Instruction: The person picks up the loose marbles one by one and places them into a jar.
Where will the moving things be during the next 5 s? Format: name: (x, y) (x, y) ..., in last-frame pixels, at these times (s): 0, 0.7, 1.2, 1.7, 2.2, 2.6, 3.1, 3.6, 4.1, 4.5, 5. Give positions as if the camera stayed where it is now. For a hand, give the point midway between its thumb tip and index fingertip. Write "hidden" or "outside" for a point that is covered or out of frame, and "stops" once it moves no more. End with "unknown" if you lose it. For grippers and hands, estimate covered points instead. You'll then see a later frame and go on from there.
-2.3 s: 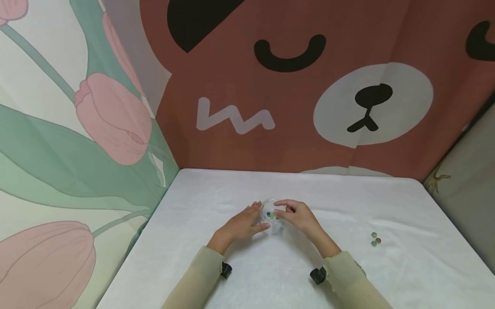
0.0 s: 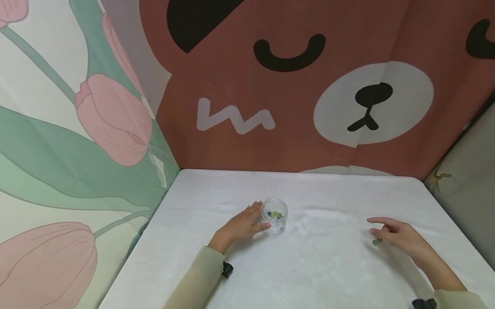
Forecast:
red-orange marble: (379, 240) (379, 240) (378, 239) (377, 237) (378, 235) (374, 231) (366, 229) (357, 227) (349, 223) (338, 222) (323, 218)
right hand: (372, 226) (383, 235) (380, 237) (378, 238) (381, 235) (376, 231) (369, 229) (359, 227) (350, 225) (339, 223) (324, 218)

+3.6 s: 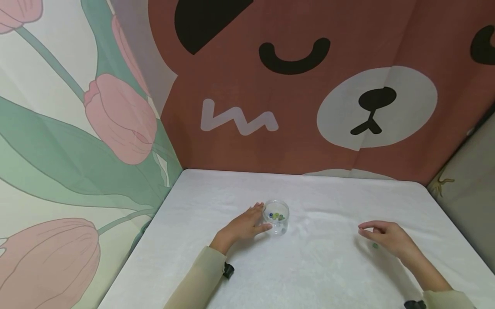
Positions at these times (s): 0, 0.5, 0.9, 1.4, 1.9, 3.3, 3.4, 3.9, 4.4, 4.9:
red-orange marble: (360, 229) (351, 226) (340, 224) (325, 219) (309, 215) (282, 210) hidden hidden hidden hidden
right hand: (361, 230) (352, 228) (341, 225) (326, 220) (310, 216) (283, 210) (283, 209) (285, 210) (297, 211) (314, 213)

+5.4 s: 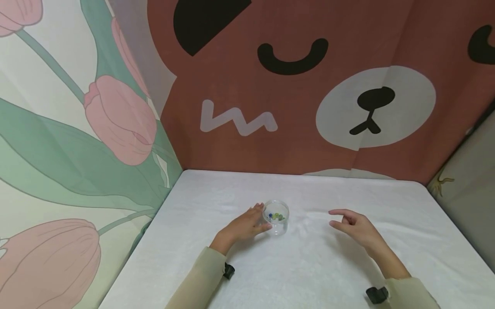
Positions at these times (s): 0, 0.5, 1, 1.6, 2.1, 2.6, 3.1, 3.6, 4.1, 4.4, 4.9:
green glass marble: (374, 237) (374, 237) (374, 237) (374, 237) (374, 237) (374, 237) (375, 236) (374, 233) (370, 228) (365, 226) (355, 224)
right hand: (332, 217) (351, 221) (367, 223) (378, 227) (378, 230) (376, 234) (377, 236) (377, 233) (373, 228) (367, 227) (357, 225)

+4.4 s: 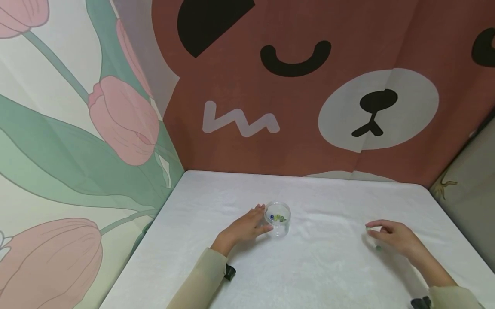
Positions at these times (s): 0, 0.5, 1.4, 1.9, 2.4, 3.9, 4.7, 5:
green glass marble: (367, 228) (358, 226) (338, 220) (326, 217) (315, 216) (287, 211) hidden hidden
right hand: (369, 229) (359, 227) (339, 221) (328, 219) (316, 217) (289, 211) (282, 211) (282, 211)

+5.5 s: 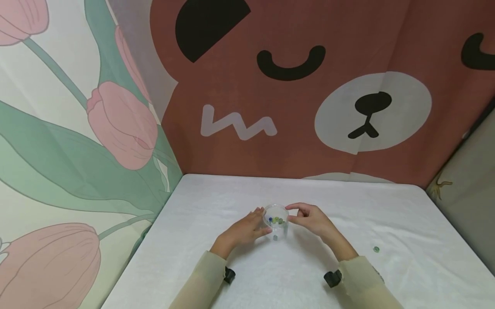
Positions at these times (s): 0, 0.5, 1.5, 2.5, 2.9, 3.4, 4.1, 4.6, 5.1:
right hand: (289, 213) (306, 217) (335, 227) (364, 234) (373, 240) (377, 247) (378, 252) (377, 249) (376, 247)

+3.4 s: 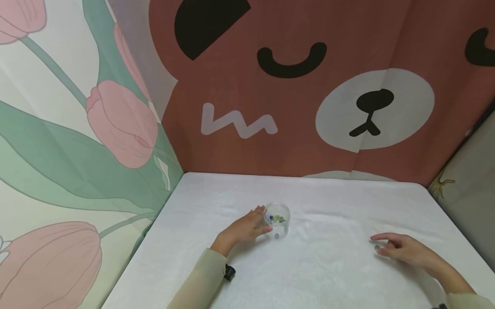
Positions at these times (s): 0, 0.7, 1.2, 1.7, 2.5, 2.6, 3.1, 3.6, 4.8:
green glass marble: (377, 247) (376, 247) (377, 247) (376, 245) (366, 237) (364, 237) (352, 233) (345, 230) (313, 220)
right hand: (378, 245) (379, 251) (378, 248) (377, 246) (368, 239) (366, 238) (354, 234) (345, 231) (315, 221)

